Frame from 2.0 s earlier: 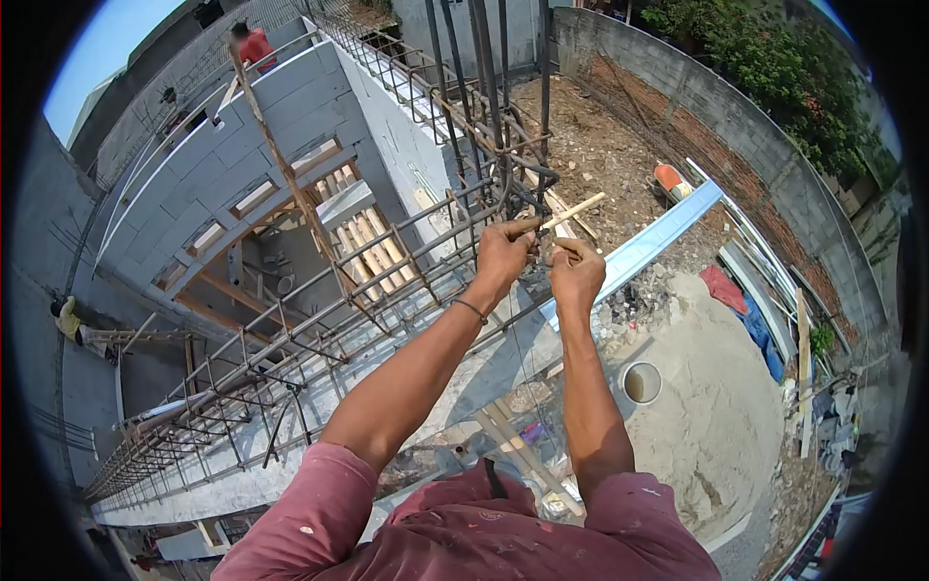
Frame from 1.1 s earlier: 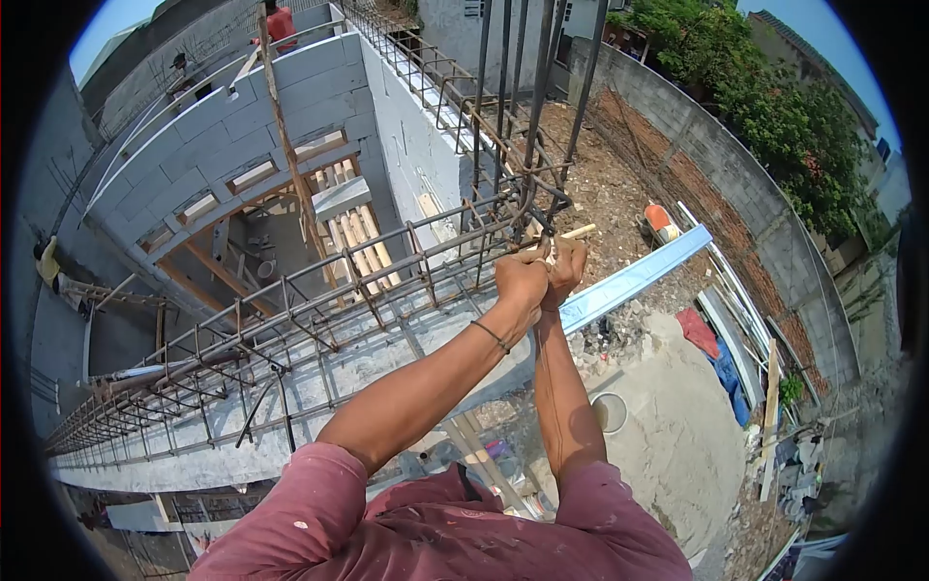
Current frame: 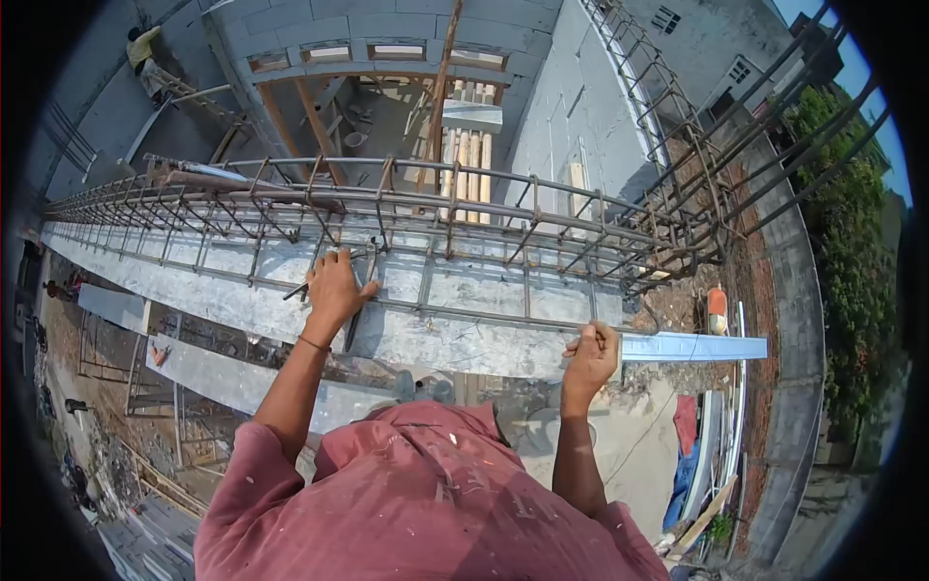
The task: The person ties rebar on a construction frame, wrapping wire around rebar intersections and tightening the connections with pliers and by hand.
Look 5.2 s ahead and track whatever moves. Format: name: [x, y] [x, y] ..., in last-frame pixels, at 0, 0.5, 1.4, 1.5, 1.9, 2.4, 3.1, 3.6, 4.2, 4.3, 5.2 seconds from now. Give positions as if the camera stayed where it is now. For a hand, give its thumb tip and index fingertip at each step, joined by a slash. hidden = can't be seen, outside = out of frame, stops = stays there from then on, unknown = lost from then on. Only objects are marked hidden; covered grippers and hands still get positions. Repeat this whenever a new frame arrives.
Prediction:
long-handled metal pliers: [360, 272] [475, 330] [662, 333] [662, 330] [673, 323] [681, 336] [683, 321] [678, 325] [689, 319] [688, 320] [669, 310]
thin tie wire: [646, 308] [646, 308] [635, 398] [643, 405] [640, 400] [658, 376] [651, 368] [648, 406] [648, 376] [652, 381] [616, 386]
left hand: [371, 283]/[345, 251] [492, 321]/[508, 322] [454, 369]/[467, 352] [448, 366]/[460, 349] [438, 364]/[451, 346] [428, 366]/[441, 350] [396, 349]/[407, 333] [414, 332]/[428, 321] [418, 310]/[423, 296] stops
right hand: [589, 327]/[593, 322] [507, 397]/[515, 377] [654, 344]/[664, 326] [651, 344]/[662, 324] [664, 338]/[667, 319] [678, 336]/[671, 345] [668, 334]/[669, 343] [686, 339]/[656, 343] [671, 338]/[670, 353] [670, 338]/[666, 358] [666, 332]/[645, 342]

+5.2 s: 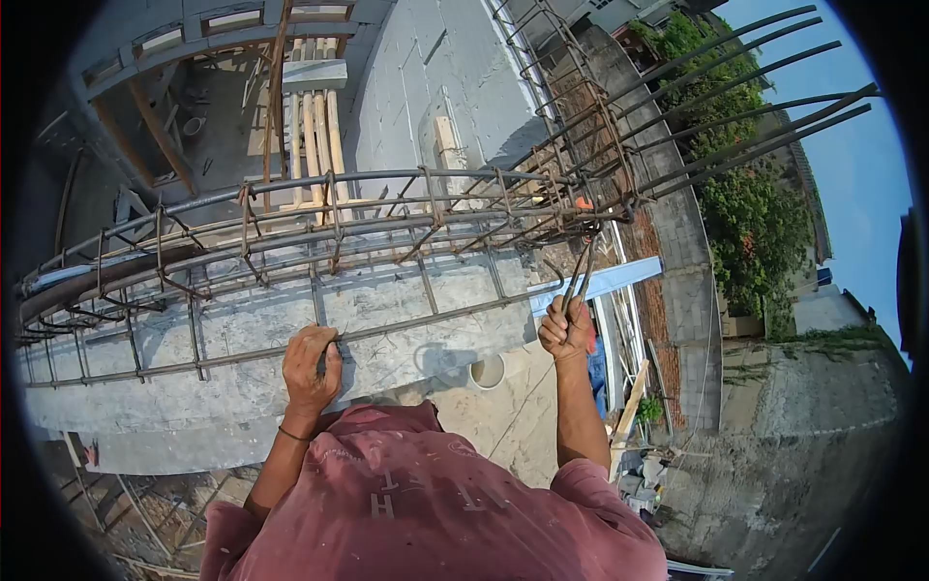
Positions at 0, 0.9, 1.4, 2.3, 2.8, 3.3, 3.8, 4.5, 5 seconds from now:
long-handled metal pliers: [579, 273] [570, 284] [409, 382] [376, 393] [447, 314] [464, 335] [478, 354] stops
thin tie wire: [537, 349] [522, 351] [518, 413] [363, 412] [355, 423] [521, 355] [664, 295] [638, 214] [630, 235]
left hand: [331, 348]/[334, 336] [332, 351]/[334, 341] [401, 385]/[402, 349] [327, 350]/[331, 326] [320, 367]/[325, 341] [537, 329]/[538, 312] [662, 283]/[632, 246] [627, 214]/[613, 217] [626, 224]/[629, 228]
right hand: [581, 297]/[563, 310] [572, 307]/[552, 319] [449, 393]/[421, 423] [403, 454]/[359, 432] [453, 339]/[458, 331] [514, 370]/[506, 360] [676, 312]/[680, 303] [647, 220]/[644, 210] [641, 248]/[636, 236]

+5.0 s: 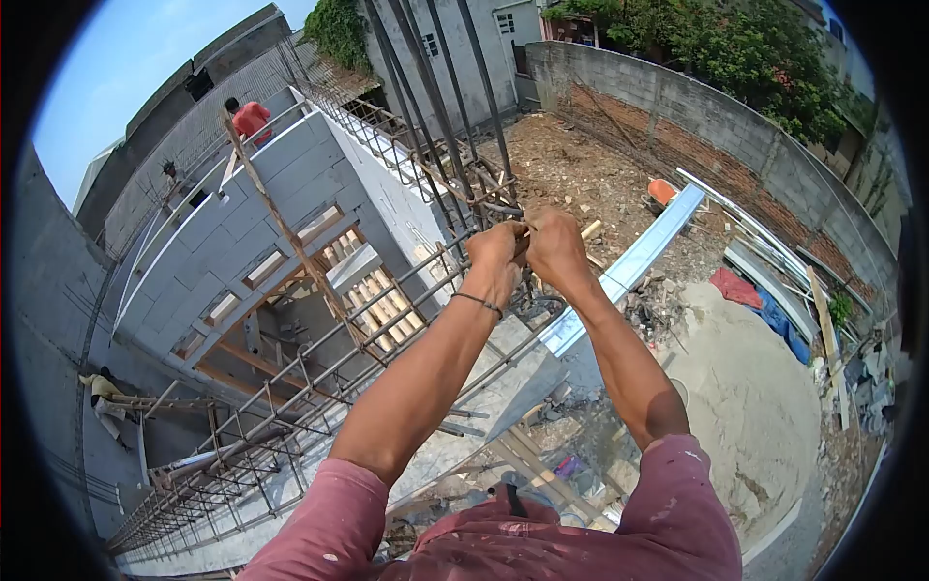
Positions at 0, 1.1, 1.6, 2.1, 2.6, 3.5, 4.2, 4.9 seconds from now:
long-handled metal pliers: [453, 421] [453, 421] [453, 421] [453, 421] [453, 421] [498, 357] [556, 278] [569, 248]
thin tie wire: [524, 227] [524, 225] [510, 233] [477, 285] [448, 331] hidden [541, 239] [542, 225]
left hand: [515, 222]/[521, 221] [517, 234]/[521, 232] [514, 234]/[516, 233] [376, 429]/[389, 414] [322, 515]/[328, 501] [336, 467]/[338, 458] [347, 466]/[345, 457] [345, 466]/[344, 457]
right hand: [540, 227]/[529, 223] [534, 207]/[526, 202] [466, 249]/[480, 240] [418, 259]/[430, 254] [449, 319]/[450, 325] [493, 381]/[509, 384] [574, 302]/[556, 272] [573, 262]/[595, 276]

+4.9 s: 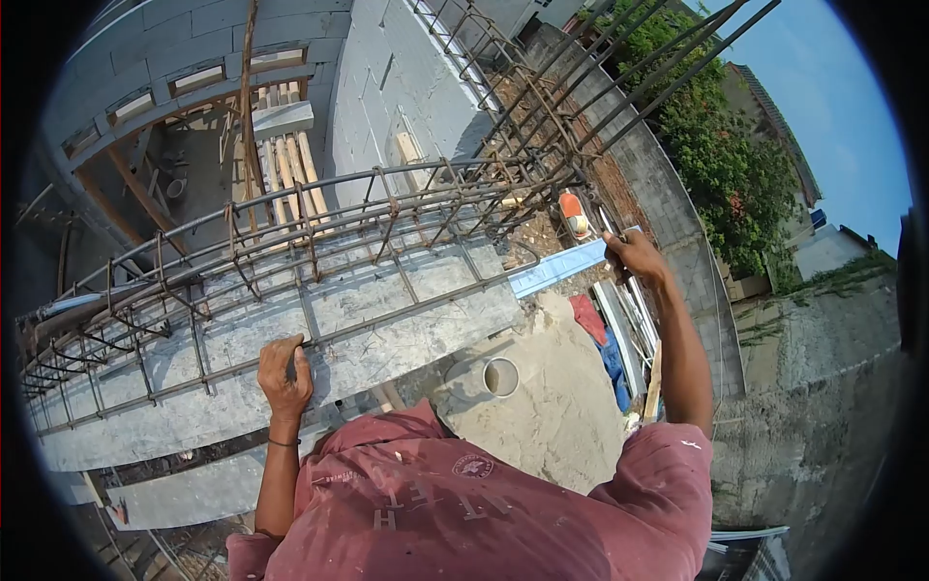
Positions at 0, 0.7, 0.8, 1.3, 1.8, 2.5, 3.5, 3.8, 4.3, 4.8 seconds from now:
long-handled metal pliers: [610, 229] [599, 229] [606, 226] [610, 197] [582, 230] [607, 216] [595, 238] [476, 337] [381, 333] [357, 342]
thin tie wire: [595, 200] [583, 189] [588, 189] [572, 181] [581, 182] [585, 179] [663, 305] [541, 388] [394, 354] [347, 343]
left hand: [296, 350]/[300, 338] [295, 351]/[297, 341] [294, 351]/[296, 341] [295, 375]/[285, 353] [301, 375]/[292, 353] [304, 373]/[295, 351] [303, 374]/[297, 354] [303, 373]/[295, 353] [373, 345]/[354, 316] [333, 343]/[341, 337]
right hand: [603, 240]/[611, 258] [599, 255]/[612, 248] [612, 249]/[626, 252] [614, 188]/[636, 221] [594, 243]/[573, 256] [616, 238]/[625, 252] [611, 244]/[600, 270] [492, 331]/[503, 368] [409, 358]/[420, 366] [392, 368]/[397, 362]

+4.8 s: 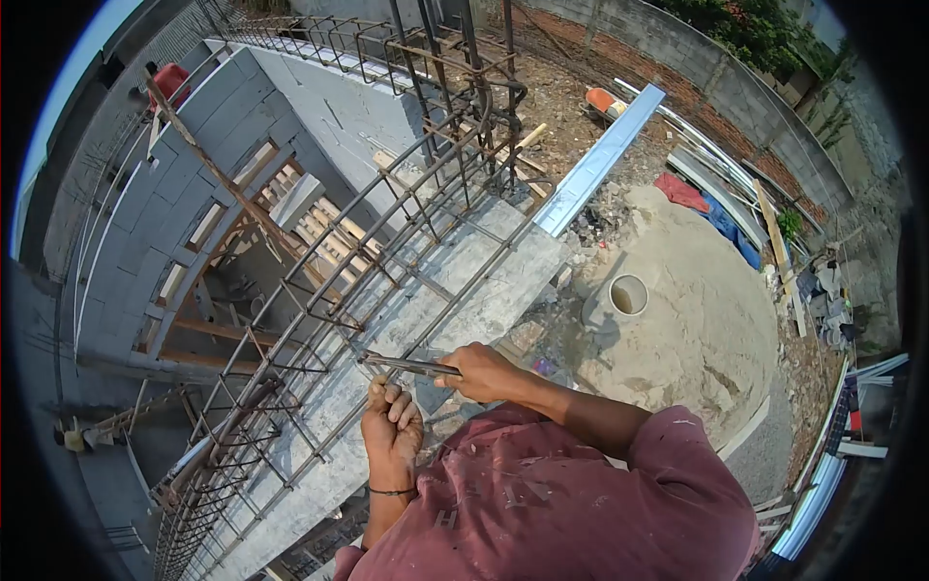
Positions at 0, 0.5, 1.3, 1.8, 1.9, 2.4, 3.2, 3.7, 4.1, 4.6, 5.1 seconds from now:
long-handled metal pliers: [411, 366] [378, 331] hidden hidden hidden hidden hidden [399, 325] stops
thin tie wire: [389, 378] [376, 333] [527, 189] [506, 175] [505, 177] [505, 183] [496, 186] [504, 192] [499, 187] [503, 187] [562, 178]
left hand: [377, 384]/[379, 376] [339, 358]/[349, 343] [510, 185]/[486, 172] [493, 178]/[482, 173] [491, 180]/[482, 173] [495, 175]/[489, 180] [484, 181]/[478, 194] [500, 182]/[500, 180] [490, 188]/[492, 197] [495, 184]/[494, 181] [537, 163]/[540, 163]
right hand: [440, 379]/[449, 369] [404, 326]/[408, 313] [566, 194]/[561, 190] [530, 174]/[526, 173] [528, 177]/[524, 176] [518, 186]/[512, 183] [511, 188]/[503, 182] [514, 196]/[505, 192] [495, 180]/[497, 181] [499, 183]/[504, 185] [512, 182]/[516, 186]

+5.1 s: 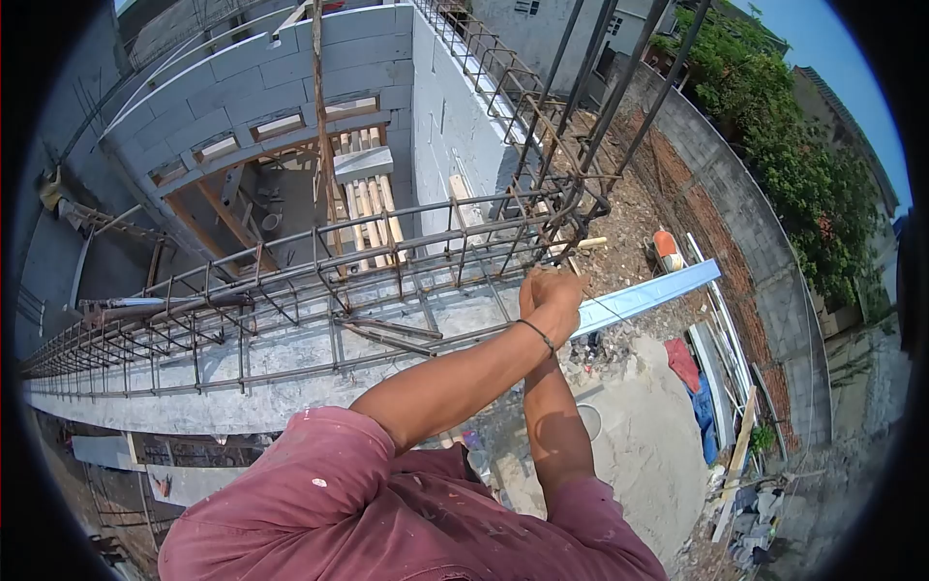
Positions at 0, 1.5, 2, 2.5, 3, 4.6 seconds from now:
long-handled metal pliers: [385, 333] [376, 330] [489, 357] [537, 337] [537, 314] [535, 320]
thin tie wire: [592, 301] hidden hidden [530, 291] [525, 280] [522, 276]
left hand: [580, 276]/[582, 278] [289, 395]/[287, 386] [279, 379]/[275, 370] [278, 366]/[272, 352] stops
right hand: [550, 278]/[551, 282] [395, 335]/[406, 334] [484, 353]/[480, 365] [533, 351]/[526, 343] [536, 319]/[530, 325] [531, 311]/[532, 331]

